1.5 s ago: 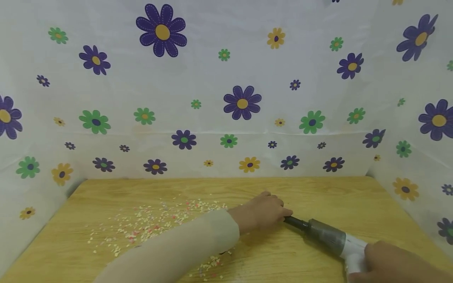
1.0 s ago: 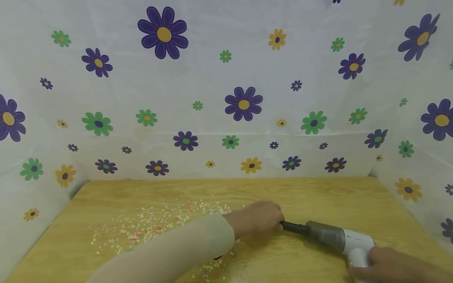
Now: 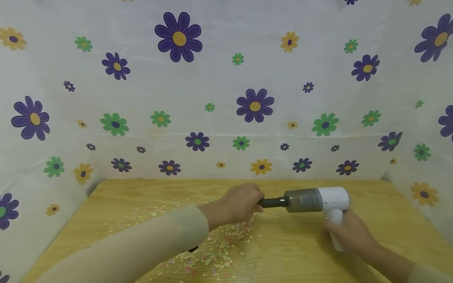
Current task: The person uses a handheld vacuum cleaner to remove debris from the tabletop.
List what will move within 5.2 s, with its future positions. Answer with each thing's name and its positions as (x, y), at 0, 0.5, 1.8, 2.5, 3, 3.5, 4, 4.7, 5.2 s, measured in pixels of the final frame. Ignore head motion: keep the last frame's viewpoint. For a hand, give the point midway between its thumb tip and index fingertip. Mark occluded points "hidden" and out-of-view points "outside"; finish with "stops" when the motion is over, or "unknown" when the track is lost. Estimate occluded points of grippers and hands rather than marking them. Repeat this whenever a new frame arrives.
white handheld vacuum cleaner with black nozzle: (311, 200) (297, 180) (322, 183) (315, 184) (314, 186) (313, 188) (314, 193) (316, 204) (314, 202)
left hand: (252, 204) (240, 191) (259, 192) (255, 198) (251, 205) (250, 210) (252, 218) (255, 238) (252, 232)
right hand: (315, 214) (298, 192) (323, 194) (317, 192) (317, 193) (317, 195) (318, 199) (320, 206) (319, 206)

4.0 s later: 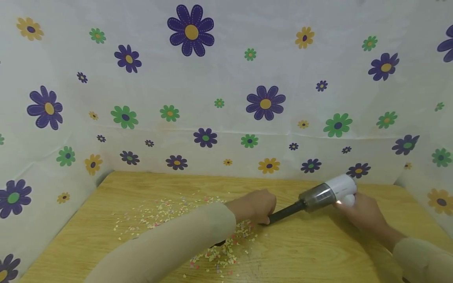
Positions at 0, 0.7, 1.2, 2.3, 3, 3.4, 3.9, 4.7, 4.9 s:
white handheld vacuum cleaner with black nozzle: (323, 195) (324, 206) (322, 205) (315, 186) (310, 186) (308, 187) (305, 186) stops
left hand: (257, 217) (260, 237) (257, 232) (246, 192) (244, 190) (241, 194) (238, 200) (237, 206) (238, 207)
right hand: (327, 202) (328, 208) (328, 208) (320, 198) (315, 199) (313, 198) (310, 196) stops

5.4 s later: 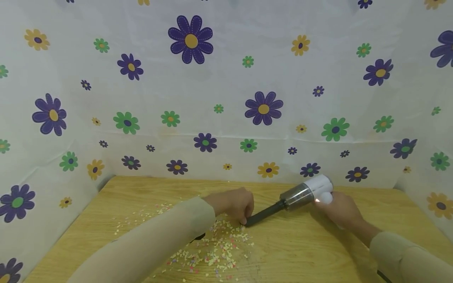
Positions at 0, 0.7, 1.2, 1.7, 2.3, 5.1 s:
white handheld vacuum cleaner with black nozzle: (302, 195) (301, 199) (300, 203) (293, 211) (284, 218) (299, 224)
left hand: (239, 217) (240, 228) (239, 236) (231, 249) (219, 263) (229, 230)
right hand: (308, 201) (307, 203) (305, 204) (299, 210) (289, 216) unknown

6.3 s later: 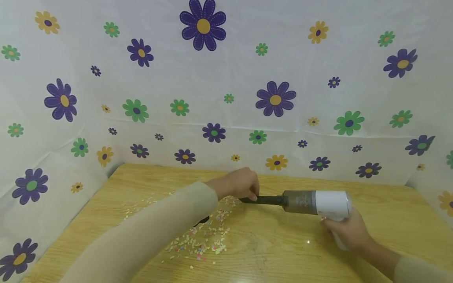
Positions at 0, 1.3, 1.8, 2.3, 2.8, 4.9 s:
white handheld vacuum cleaner with black nozzle: (306, 202) (288, 185) (287, 187) (295, 192) (286, 194) (287, 226)
left hand: (248, 196) (236, 184) (233, 190) (239, 196) (231, 202) (223, 239)
right hand: (311, 210) (292, 193) (291, 193) (299, 196) (291, 198) (294, 221)

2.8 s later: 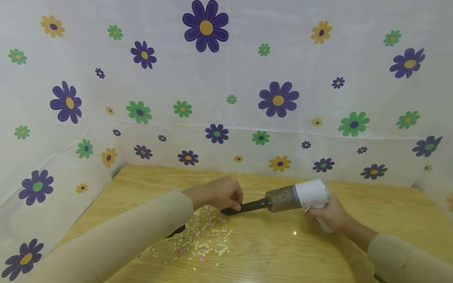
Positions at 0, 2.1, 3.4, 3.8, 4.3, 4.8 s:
white handheld vacuum cleaner with black nozzle: (289, 197) (290, 231) (292, 176) (281, 176) (276, 180) (275, 182)
left hand: (233, 204) (225, 242) (235, 172) (224, 177) (216, 181) (216, 186)
right hand: (294, 201) (298, 225) (296, 187) (286, 186) (281, 186) (280, 188)

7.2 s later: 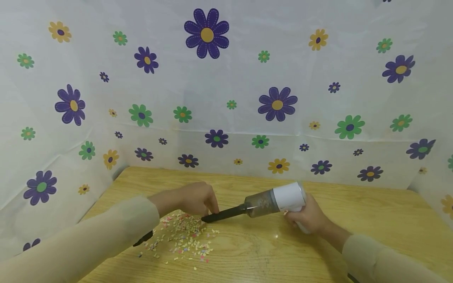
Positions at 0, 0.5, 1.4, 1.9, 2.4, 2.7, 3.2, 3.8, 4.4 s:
white handheld vacuum cleaner with black nozzle: (267, 203) (273, 205) (271, 212) (268, 218) (263, 227) (263, 226) (264, 216) (265, 208) (266, 192)
left hand: (204, 207) (208, 210) (208, 220) (205, 228) (198, 238) (198, 234) (203, 222) (205, 211) (210, 191)
right hand: (274, 204) (280, 207) (279, 211) (277, 214) (270, 222) (270, 222) (271, 214) (271, 209) (272, 200)

